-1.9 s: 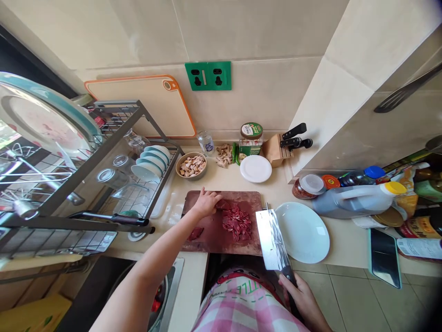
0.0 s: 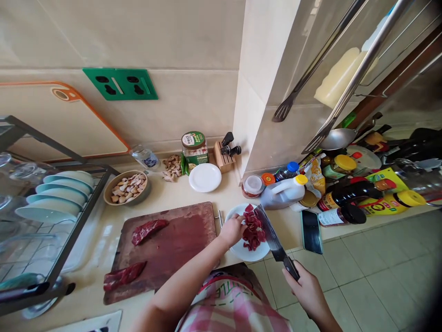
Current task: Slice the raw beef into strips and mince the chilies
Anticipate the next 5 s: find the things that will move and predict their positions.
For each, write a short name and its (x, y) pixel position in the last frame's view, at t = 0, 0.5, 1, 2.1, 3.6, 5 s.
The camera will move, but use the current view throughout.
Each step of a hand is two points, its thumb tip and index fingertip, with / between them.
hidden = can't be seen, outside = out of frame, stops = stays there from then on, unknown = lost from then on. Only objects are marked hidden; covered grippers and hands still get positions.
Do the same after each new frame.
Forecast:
steel cleaver with black handle: (270, 234) (280, 239) (232, 235) (207, 231) stops
pile of sliced beef strips: (253, 229) (256, 231) (244, 228) stops
long tapered piece of raw beef: (148, 231) (148, 231) (152, 230) (170, 248) (169, 254) (164, 258)
left hand: (246, 226)/(247, 218) (250, 221)/(257, 217) (151, 239)/(147, 226) (157, 247)/(175, 241) (170, 264)/(178, 258) (170, 264)/(173, 252)
right hand: (284, 271)/(290, 277) (297, 275)/(302, 285) (248, 262)/(249, 255) (219, 247)/(222, 245) (217, 244)/(221, 243) (218, 243)/(222, 241)

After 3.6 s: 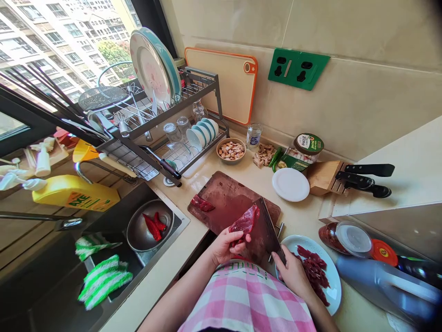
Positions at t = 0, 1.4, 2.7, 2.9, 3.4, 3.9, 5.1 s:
steel cleaver with black handle: (268, 231) (270, 229) (267, 228) (265, 229) (248, 215) (260, 229) (248, 229)
long tapered piece of raw beef: (244, 224) (245, 226) (229, 191) stops
shorter chunk of raw beef: (202, 204) (202, 204) (200, 201) (203, 200) (214, 218) (229, 218) (240, 226)
left hand: (243, 232)/(247, 233) (242, 232)/(244, 224) (204, 199)/(197, 199) (209, 201)/(205, 193) (209, 214)/(214, 204) (235, 225)/(233, 212) (242, 234)/(244, 227)
right hand: (274, 252)/(274, 254) (274, 252)/(275, 253) (273, 253)/(274, 250) (274, 255)/(275, 251) (262, 230)/(260, 228) (270, 253)/(270, 249) (262, 255)/(256, 244)

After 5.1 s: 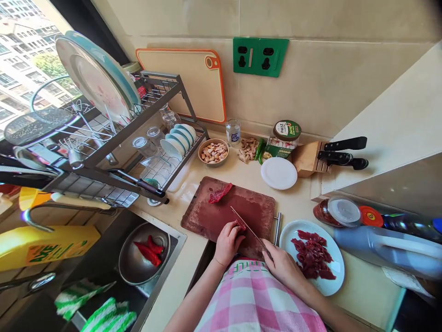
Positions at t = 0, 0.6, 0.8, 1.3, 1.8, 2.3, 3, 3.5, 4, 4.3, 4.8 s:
steel cleaver with black handle: (248, 229) (242, 233) (243, 235) (244, 235) (247, 236) (249, 233) (247, 235) (239, 229) (246, 237) (244, 234) (234, 226)
left hand: (243, 236)/(243, 228) (236, 230)/(238, 228) stops
right hand: (266, 252)/(259, 241) (272, 259)/(261, 245) (275, 262)/(264, 247) (275, 261)/(263, 248) (273, 259)/(263, 246) (273, 251)/(265, 243) (280, 262)/(267, 249) (266, 248)/(257, 238) (279, 260)/(266, 247) (277, 257)/(264, 245) (258, 243)/(251, 236)

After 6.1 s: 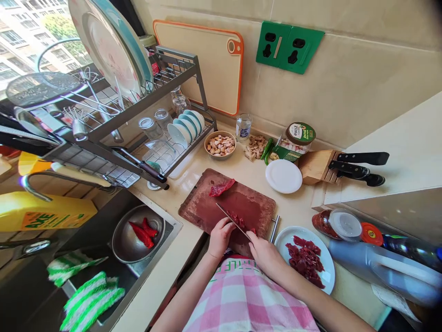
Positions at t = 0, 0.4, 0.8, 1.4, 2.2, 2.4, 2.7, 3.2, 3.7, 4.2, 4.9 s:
steel cleaver with black handle: (233, 221) (240, 232) (240, 231) (247, 225) (245, 231) (235, 217) (248, 224) (251, 232) (258, 231) (255, 231) (242, 233)
left hand: (233, 227)/(238, 223) (232, 226)/(237, 225) (232, 226)/(238, 225) (232, 227)/(235, 224) (232, 226)/(236, 224) (233, 229)/(236, 224) (231, 233)/(233, 226) (227, 226)/(229, 221) (226, 226)/(227, 221) (226, 229)/(229, 224) (236, 230)/(238, 222)
right hand: (251, 242)/(246, 235) (267, 261)/(257, 247) (267, 260)/(257, 248) (262, 250)/(256, 242) (266, 255)/(259, 247) (252, 239)/(248, 234) (265, 249)/(259, 242) (271, 259)/(263, 254) (274, 256)/(266, 253) (274, 257)/(266, 252) (267, 261)/(257, 248)

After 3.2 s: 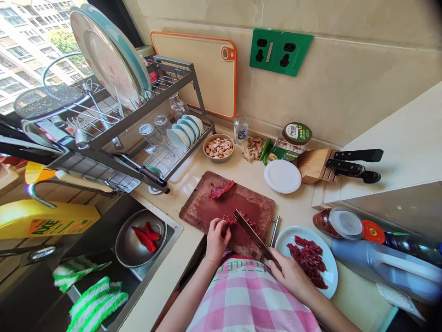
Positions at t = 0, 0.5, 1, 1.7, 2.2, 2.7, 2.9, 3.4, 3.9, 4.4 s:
steel cleaver with black handle: (251, 233) (258, 232) (256, 233) (243, 235) (237, 229) (231, 221) (245, 229) (241, 234) (228, 218) (240, 233)
shorter chunk of raw beef: (227, 224) (227, 225) (227, 226) (233, 231) stops
left hand: (227, 228)/(229, 223) (227, 228)/(227, 223) (226, 231)/(230, 226) (237, 232)/(238, 223) (235, 230)/(238, 223) (236, 230)/(238, 224) (233, 228)/(236, 225) stops
right hand: (271, 261)/(264, 255) (274, 257)/(267, 254) (274, 258)/(267, 253) (268, 262)/(258, 249) (265, 257)/(256, 248) (253, 243)/(247, 239) (266, 257)/(259, 249) (270, 262)/(259, 251) (250, 240)/(245, 237) (267, 259)/(258, 248)

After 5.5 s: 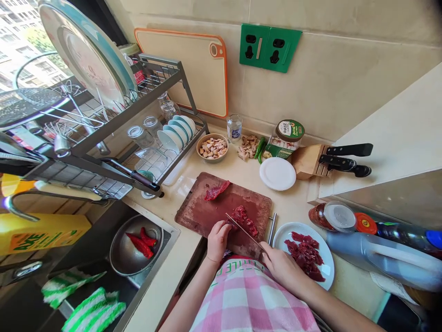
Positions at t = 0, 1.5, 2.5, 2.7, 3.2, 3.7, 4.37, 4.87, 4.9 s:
steel cleaver with black handle: (244, 231) (236, 235) (236, 228) (238, 230) (236, 234) (224, 221) (243, 240) (229, 229) (228, 227)
right hand: (265, 254)/(259, 249) (265, 258)/(256, 249) (256, 246)/(251, 243) (264, 255)/(256, 246) (265, 259)/(257, 253) (247, 240)/(243, 238) (268, 260)/(259, 254) (255, 252)/(250, 250) (253, 250)/(248, 249)

